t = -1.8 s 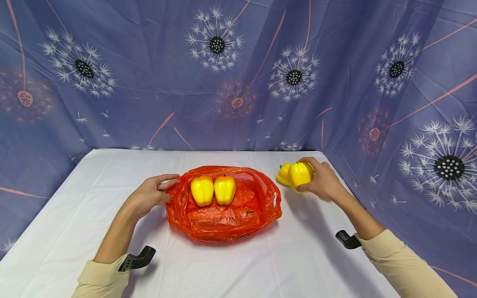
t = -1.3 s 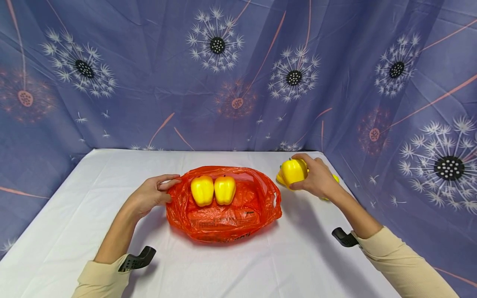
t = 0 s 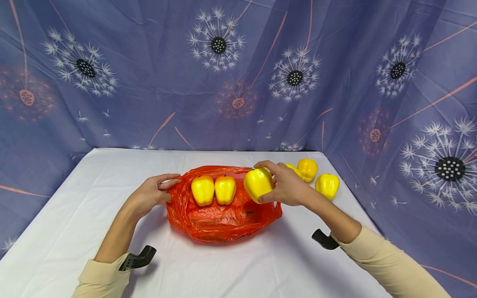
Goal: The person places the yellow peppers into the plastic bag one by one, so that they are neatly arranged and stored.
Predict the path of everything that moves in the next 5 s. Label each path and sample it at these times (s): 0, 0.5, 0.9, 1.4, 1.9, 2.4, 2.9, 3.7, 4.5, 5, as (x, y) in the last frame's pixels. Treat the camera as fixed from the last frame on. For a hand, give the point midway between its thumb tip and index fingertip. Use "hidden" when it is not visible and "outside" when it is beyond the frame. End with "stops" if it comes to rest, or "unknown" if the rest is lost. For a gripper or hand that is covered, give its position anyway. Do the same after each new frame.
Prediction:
yellow bell pepper: (258, 185) (250, 190) (248, 192) (247, 193) (246, 196) (245, 196) (245, 195) stops
right hand: (257, 185) (248, 192) (244, 193) (245, 192) (243, 195) (243, 195) (244, 196) (247, 194) stops

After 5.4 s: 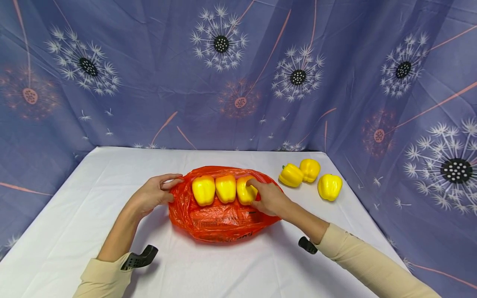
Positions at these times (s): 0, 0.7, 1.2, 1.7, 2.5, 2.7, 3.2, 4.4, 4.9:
right hand: (249, 197) (249, 194) (254, 178) (276, 169) (306, 167) (313, 169) (327, 175) (330, 186) (329, 184)

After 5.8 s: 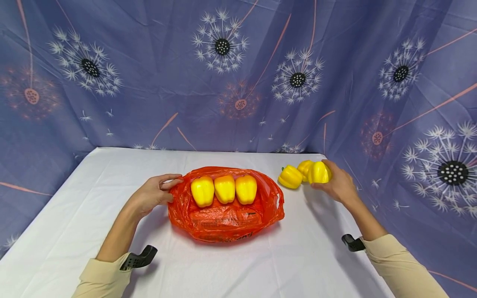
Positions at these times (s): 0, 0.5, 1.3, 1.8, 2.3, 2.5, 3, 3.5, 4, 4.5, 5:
yellow bell pepper: (319, 174) (298, 168) (252, 179) (231, 197) (219, 211) (217, 213) (213, 216) (209, 218) (207, 217) stops
right hand: (319, 173) (297, 168) (249, 179) (227, 198) (215, 212) (212, 215) (208, 219) (203, 221) (204, 216) stops

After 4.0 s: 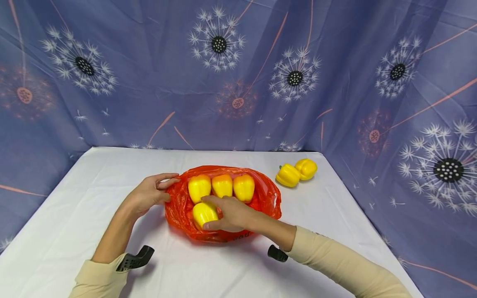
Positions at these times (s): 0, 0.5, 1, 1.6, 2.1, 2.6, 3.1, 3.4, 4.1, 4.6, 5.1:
right hand: (201, 216) (203, 215) (200, 214) (200, 213) (208, 206) (226, 185) (250, 167) (271, 160) (292, 163) (290, 168) (288, 169)

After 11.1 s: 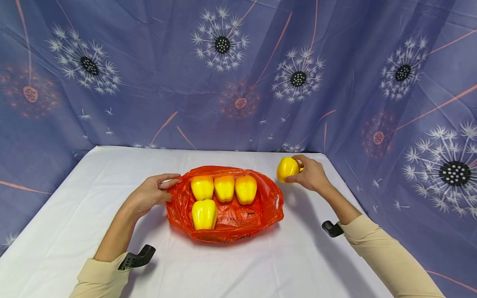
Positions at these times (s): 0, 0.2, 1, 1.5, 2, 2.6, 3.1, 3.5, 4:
yellow bell pepper: (288, 170) (284, 167) (262, 166) (249, 175) (239, 187) (234, 200) (232, 207) (230, 210) (229, 212)
right hand: (291, 169) (286, 166) (265, 167) (250, 176) (239, 187) (234, 200) (232, 208) (230, 211) (230, 213)

